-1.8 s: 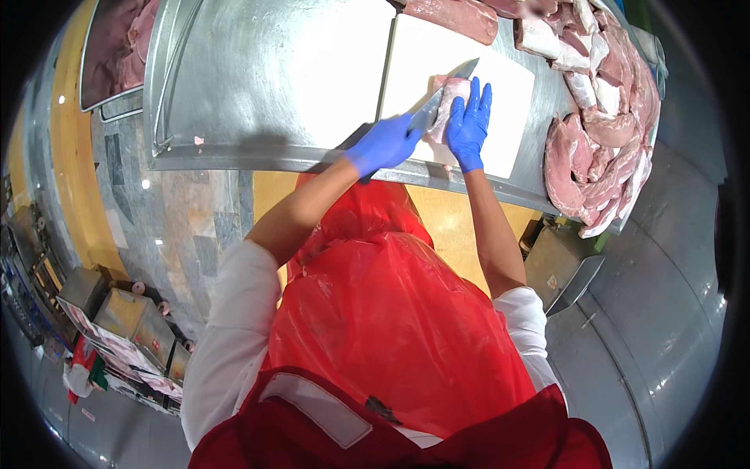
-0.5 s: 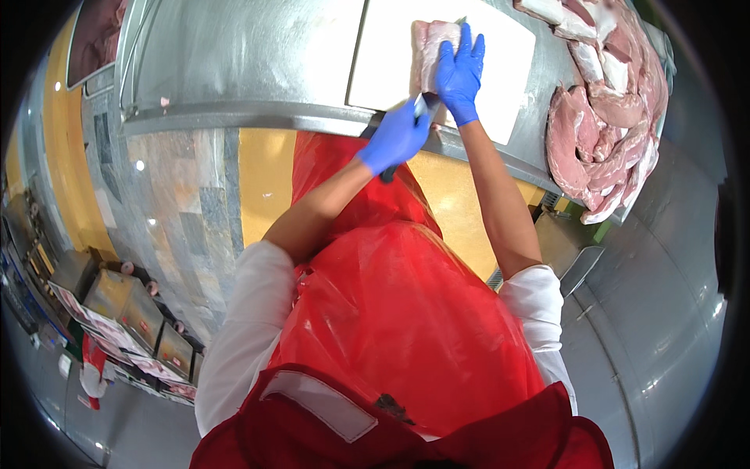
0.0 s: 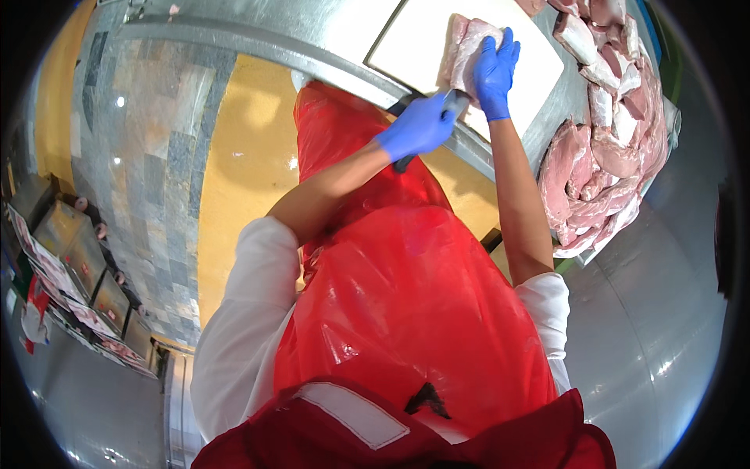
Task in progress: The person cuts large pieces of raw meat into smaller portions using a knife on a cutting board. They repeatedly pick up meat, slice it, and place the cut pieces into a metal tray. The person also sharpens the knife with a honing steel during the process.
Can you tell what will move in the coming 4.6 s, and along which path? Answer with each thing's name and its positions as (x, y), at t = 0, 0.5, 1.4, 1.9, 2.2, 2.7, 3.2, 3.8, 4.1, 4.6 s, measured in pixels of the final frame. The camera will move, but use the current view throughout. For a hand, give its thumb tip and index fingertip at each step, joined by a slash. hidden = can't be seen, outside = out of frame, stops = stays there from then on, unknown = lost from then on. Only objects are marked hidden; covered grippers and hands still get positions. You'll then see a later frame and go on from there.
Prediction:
large black-handled knife: (451, 106) (459, 113) (457, 132) (398, 189) (307, 216) (276, 266) (284, 201) (490, 98) (441, 179) (327, 230)
pork loin piece: (470, 56) (468, 59) (455, 69) (459, 49) (453, 52) (469, 51) (480, 50) (474, 64) (473, 65) (490, 82)
left hand: (451, 111)/(440, 110) (455, 123)/(447, 118) (455, 148)/(449, 147) (383, 211)/(382, 203) (318, 241)/(319, 235) (297, 266)/(303, 258) (317, 231)/(318, 230) (476, 134)/(468, 111) (424, 215)/(414, 199) (339, 265)/(337, 250)
right hand: (487, 38)/(507, 30) (489, 34)/(505, 25) (477, 42)/(511, 32) (464, 23)/(494, 16) (404, 60)/(432, 17) (261, 118)/(246, 95) (514, 61)/(507, 47) (512, 79)/(502, 69) (510, 79)/(501, 70) (518, 92)/(500, 71)

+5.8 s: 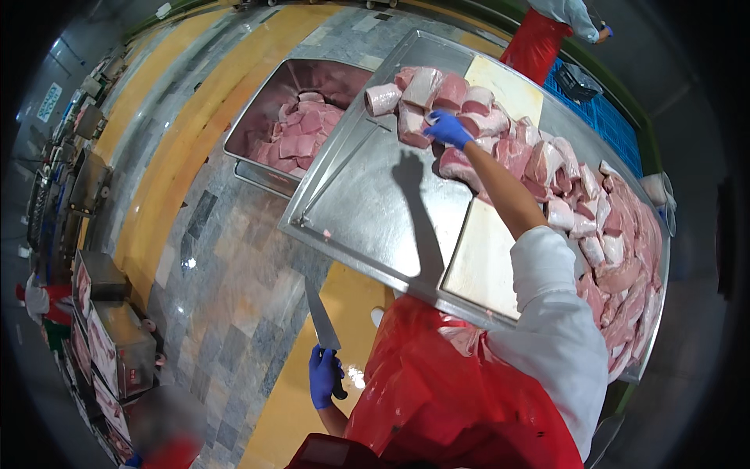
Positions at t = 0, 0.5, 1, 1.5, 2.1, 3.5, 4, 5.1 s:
large black-handled knife: (325, 328) (334, 320) (322, 294) (307, 316) (308, 337) (430, 293) (472, 272) (459, 276)
small pork loin piece: hidden hidden (474, 104) (438, 195) (432, 233) (506, 266) stops
left hand: (329, 351)/(331, 348) (338, 337)/(343, 348) (327, 316)/(331, 327) (315, 332)/(317, 330) (314, 357)/(316, 354) (432, 325)/(427, 313) (463, 290)/(462, 272) (448, 281)/(458, 267)
right hand: (415, 133)/(423, 124) (457, 93)/(474, 94) (452, 114)/(465, 103) (424, 204)/(423, 174) (446, 223)/(433, 219) (521, 270)/(503, 267) (497, 270)/(514, 248) (502, 260)/(520, 247)

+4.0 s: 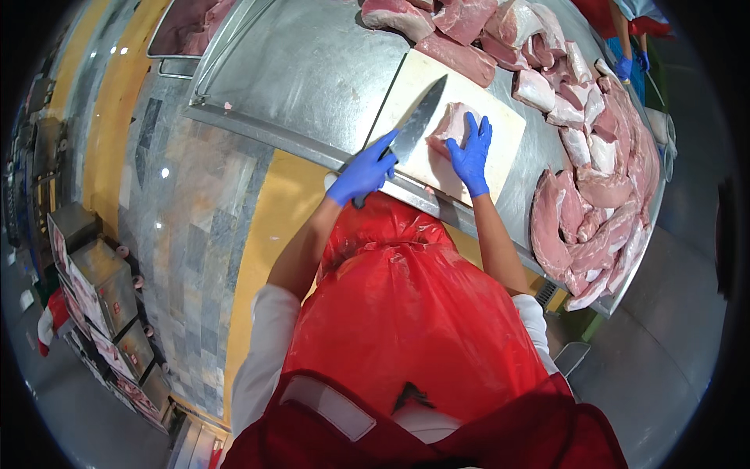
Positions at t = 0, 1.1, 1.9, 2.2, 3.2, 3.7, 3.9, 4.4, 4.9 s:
large black-handled knife: (407, 136) (388, 139) (425, 119) (427, 118) (421, 133) (414, 157) (426, 145) (430, 163) (439, 160)
left hand: (392, 158)/(394, 136) (370, 146)/(388, 129) (414, 127)/(422, 109) (413, 129)/(422, 111) (400, 147)/(411, 125) (404, 168)/(412, 145) (428, 147)/(432, 128) (427, 168)/(433, 145) (436, 171)/(443, 148)
right hand: (448, 140)/(472, 115) (456, 129)/(482, 116) (460, 131)/(485, 118) (459, 131)/(483, 118) (452, 131)/(478, 117) (454, 131)/(482, 118) (458, 130)/(484, 118) (459, 129)/(486, 115) (465, 118)/(489, 106)

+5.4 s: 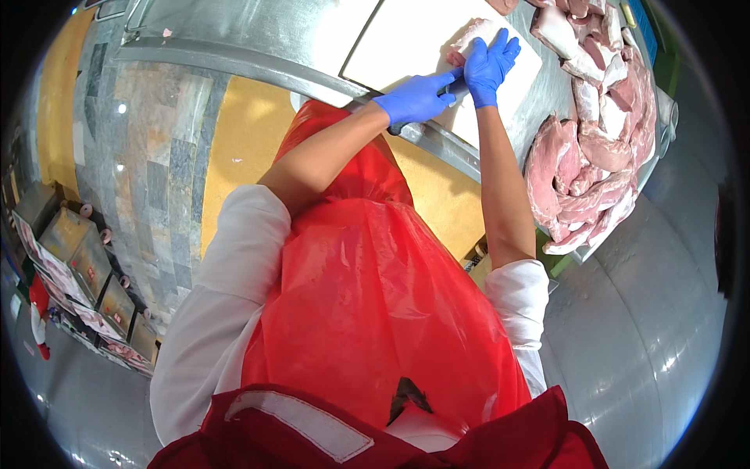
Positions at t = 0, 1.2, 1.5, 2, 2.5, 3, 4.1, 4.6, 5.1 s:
large black-handled knife: (457, 84) (309, 97) (372, 77) (450, 91) (253, 113) (239, 114) (249, 129) (244, 141) (250, 109)
small pork loin piece: (472, 46) (494, 64) (490, 69) (483, 69) (492, 89) hidden hidden hidden hidden
thick pork loin piece: hidden outside outside outside outside outside outside outside (550, 8)
left hand: (451, 103)/(453, 75) (288, 145)/(288, 105) (340, 121)/(347, 78) (415, 116)/(429, 82) (252, 174)/(237, 134) (244, 164)/(229, 133) (265, 164)/(244, 143) (260, 178)/(240, 158) (261, 153)/(245, 128)
right hand: (474, 40)/(505, 33) (522, 82)/(520, 70) (521, 96)/(516, 89) (502, 84)/(500, 82) (504, 91)/(501, 82) unknown

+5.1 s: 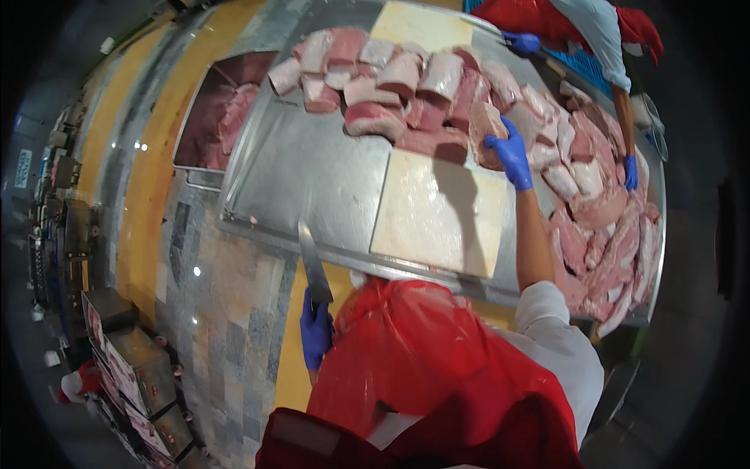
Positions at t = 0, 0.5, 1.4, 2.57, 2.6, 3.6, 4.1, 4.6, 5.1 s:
large black-handled knife: (315, 277) (387, 212) (424, 230) (452, 222) (452, 222) (457, 229) (415, 287) (392, 253) (467, 218)
thick pork loin piece: (487, 135) (455, 207) (458, 209) (467, 196) (468, 196) (460, 196) (458, 210) (472, 209) (465, 212)
left hand: (325, 306)/(313, 290) (382, 247)/(380, 223) (419, 246)/(421, 222) (453, 239)/(448, 212) (452, 241)/(447, 215) (457, 249)/(452, 223) (406, 306)/(412, 278) (378, 287)/(377, 255) (458, 247)/(454, 218)
right hand: (484, 140)/(499, 120) (451, 193)/(472, 172) (455, 196)/(473, 180) (464, 190)/(485, 180) (464, 191)/(485, 180) (459, 188)/(483, 176) (447, 198)/(480, 178) (492, 203)/(491, 201) (481, 217)/(485, 207)

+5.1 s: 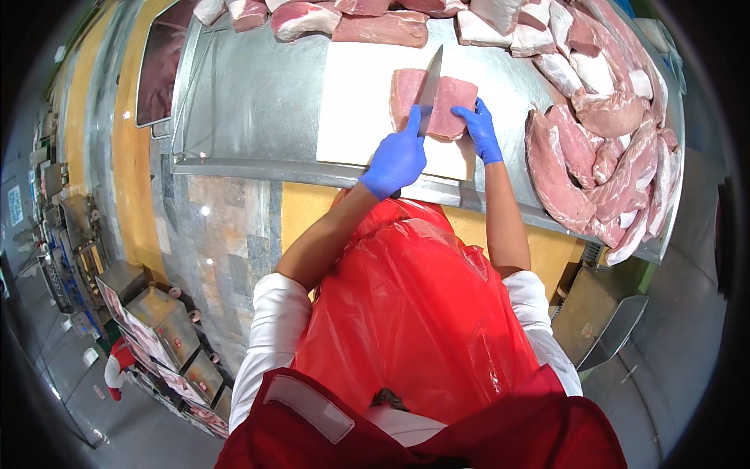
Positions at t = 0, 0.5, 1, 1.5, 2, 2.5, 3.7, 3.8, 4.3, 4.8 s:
large black-handled knife: (425, 108) (428, 108) (424, 147) (379, 205) (296, 199) (281, 179) (281, 172) (282, 177) (262, 202) (265, 166)
thick pork loin piece: (434, 103) (431, 105) (433, 108) (435, 109) (481, 119) (129, 56) hidden hidden hidden hidden
pork loin piece with white fat cap: hidden hidden hidden hidden outside outside outside outside outside (436, 38)
left hand: (417, 143)/(409, 109) (423, 159)/(418, 119) (417, 213)/(415, 170) (353, 249)/(357, 214) (303, 240)/(287, 217) (294, 217)/(280, 198) (288, 211)/(291, 218) (288, 218)/(290, 226) (274, 234)/(278, 234) (266, 203)/(269, 201)
right hand: (453, 107)/(459, 96) (453, 108)/(457, 101) (454, 110)/(459, 105) (464, 111)/(464, 105) (485, 120)/(478, 95) (156, 44)/(156, 34) (354, 41)/(363, 26) (335, 33)/(344, 13) outside (429, 52)/(465, 20)

